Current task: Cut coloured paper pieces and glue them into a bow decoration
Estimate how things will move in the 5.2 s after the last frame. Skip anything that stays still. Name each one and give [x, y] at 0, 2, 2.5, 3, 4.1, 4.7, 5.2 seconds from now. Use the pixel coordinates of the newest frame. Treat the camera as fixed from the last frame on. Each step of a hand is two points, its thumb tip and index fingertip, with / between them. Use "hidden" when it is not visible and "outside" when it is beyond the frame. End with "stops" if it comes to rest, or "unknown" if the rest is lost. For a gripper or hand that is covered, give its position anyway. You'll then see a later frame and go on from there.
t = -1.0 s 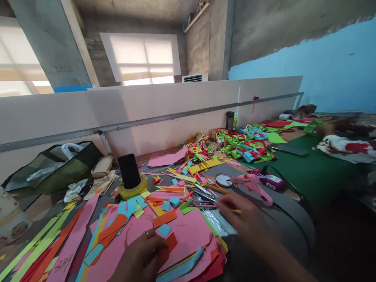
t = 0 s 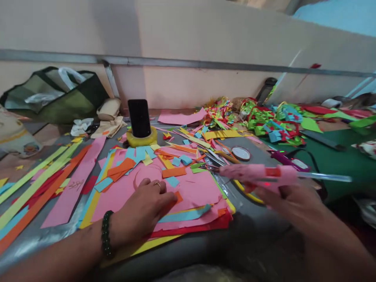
pink hot glue gun: [267, 176] hidden [279, 159] [277, 162] stops
small orange paper strip: [175, 197] [170, 188] [166, 187] [169, 185] [176, 188] [178, 194] [175, 189]
left hand: [173, 201]/[175, 207] [166, 186]/[171, 189] [169, 179]/[163, 186] [171, 180]/[163, 183] [172, 192]/[173, 199] [172, 198]/[174, 206] [173, 196]/[175, 199]

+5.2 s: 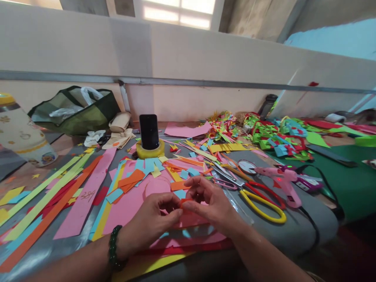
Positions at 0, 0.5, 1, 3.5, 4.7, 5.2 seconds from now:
pink hot glue gun: [282, 179] [282, 179] [282, 179] [280, 186] [227, 215] [260, 195]
small orange paper strip: [185, 204] [184, 204] [156, 175] [163, 174] stops
small orange paper strip: [178, 186] [178, 186] [178, 186] [186, 216] [185, 214] [187, 210]
left hand: [184, 211]/[185, 214] [185, 210]/[187, 217] [158, 172]/[156, 177] [176, 231]/[178, 235] [177, 230]/[177, 234] [173, 213]/[175, 220]
right hand: [183, 203]/[185, 187] [183, 203]/[184, 187] [213, 190]/[216, 196] [261, 191]/[259, 193] [223, 228]/[231, 239] unknown

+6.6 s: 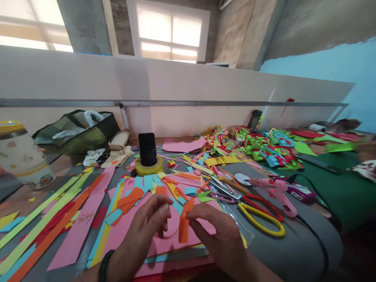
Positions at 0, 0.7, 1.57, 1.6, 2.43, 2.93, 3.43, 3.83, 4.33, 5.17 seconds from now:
small orange paper strip: [160, 190] [160, 190] [160, 190] [160, 190] [160, 190] [160, 190] [160, 190] [160, 190] [178, 182] [183, 193]
small orange paper strip: [185, 220] [178, 215] [182, 219] [182, 219] [170, 216] [184, 241] [190, 198] stops
left hand: [170, 211]/[175, 207] [177, 211]/[171, 215] [181, 226]/[178, 227] [182, 226]/[179, 227] [170, 209]/[167, 213] [182, 239]/[181, 241] [140, 187]/[144, 182] [154, 194]/[159, 179] [174, 186]/[173, 180] [137, 190]/[129, 190]
right hand: [191, 222]/[186, 221] [184, 227]/[181, 228] [184, 217]/[191, 218] [184, 218]/[191, 216] [191, 261]/[206, 263] [187, 235]/[184, 221] [191, 195]/[188, 189] [196, 180]/[193, 179] [202, 177]/[199, 176] [195, 185]/[193, 186]

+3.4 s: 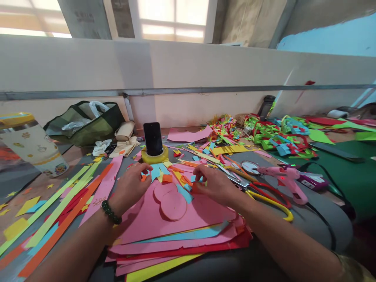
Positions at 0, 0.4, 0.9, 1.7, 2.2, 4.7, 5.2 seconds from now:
pink hot glue gun: [287, 177] [287, 177] [287, 177] [287, 177] [287, 177] [245, 200] [273, 185]
small orange paper strip: [167, 178] [167, 178] [186, 170] [190, 180] [190, 180] [190, 180] hidden
small orange paper strip: hidden hidden hidden [137, 186] [136, 191] [192, 214] [186, 190]
left hand: [148, 175]/[152, 170] [162, 181]/[166, 168] [181, 174]/[181, 168] [145, 178]/[138, 178] [144, 190]/[138, 182] [187, 211]/[191, 206] [189, 190]/[183, 192]
right hand: [199, 183]/[195, 177] [203, 168]/[200, 168] [210, 166]/[207, 165] [203, 173]/[201, 174] [207, 170]/[206, 171] [235, 214]/[226, 214] unknown

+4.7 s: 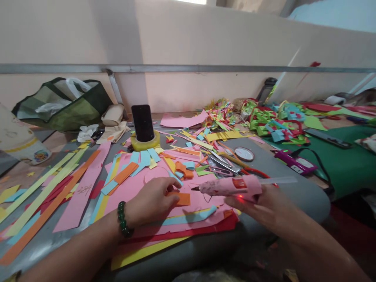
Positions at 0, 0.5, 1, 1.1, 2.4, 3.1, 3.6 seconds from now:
pink hot glue gun: [236, 187] [265, 171] [282, 161] [281, 161] [286, 161] stops
small orange paper strip: [182, 200] [175, 177] [173, 174] [174, 175] [187, 180] [185, 183] [186, 184]
left hand: [176, 196]/[181, 191] [178, 177]/[172, 178] [176, 171]/[170, 172] [176, 171]/[170, 173] [187, 181]/[189, 187] [186, 186]/[189, 193] [186, 184]/[184, 186]

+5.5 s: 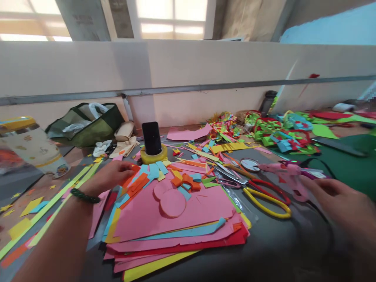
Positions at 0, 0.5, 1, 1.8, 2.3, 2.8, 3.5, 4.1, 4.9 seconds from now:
pink hot glue gun: [288, 174] [289, 170] [221, 199] [225, 204] [290, 165] [282, 174] stops
small orange paper strip: [132, 172] [190, 206] [186, 209] [186, 209] [185, 193] [188, 190] [194, 195] [192, 196] [197, 198]
left hand: [136, 174]/[131, 178] [185, 213]/[189, 220] [183, 209]/[186, 219] [182, 208]/[186, 213] [185, 188]/[184, 194] [183, 185]/[183, 190] [192, 197]/[194, 203] [193, 200]/[196, 206] [193, 197]/[191, 202]
right hand: [294, 178]/[302, 189] [275, 173]/[287, 186] [218, 212]/[219, 217] [223, 216]/[237, 228] [276, 166]/[282, 179] [290, 186]/[297, 188] [193, 193]/[202, 197] [193, 193]/[202, 191] [196, 190]/[200, 192]

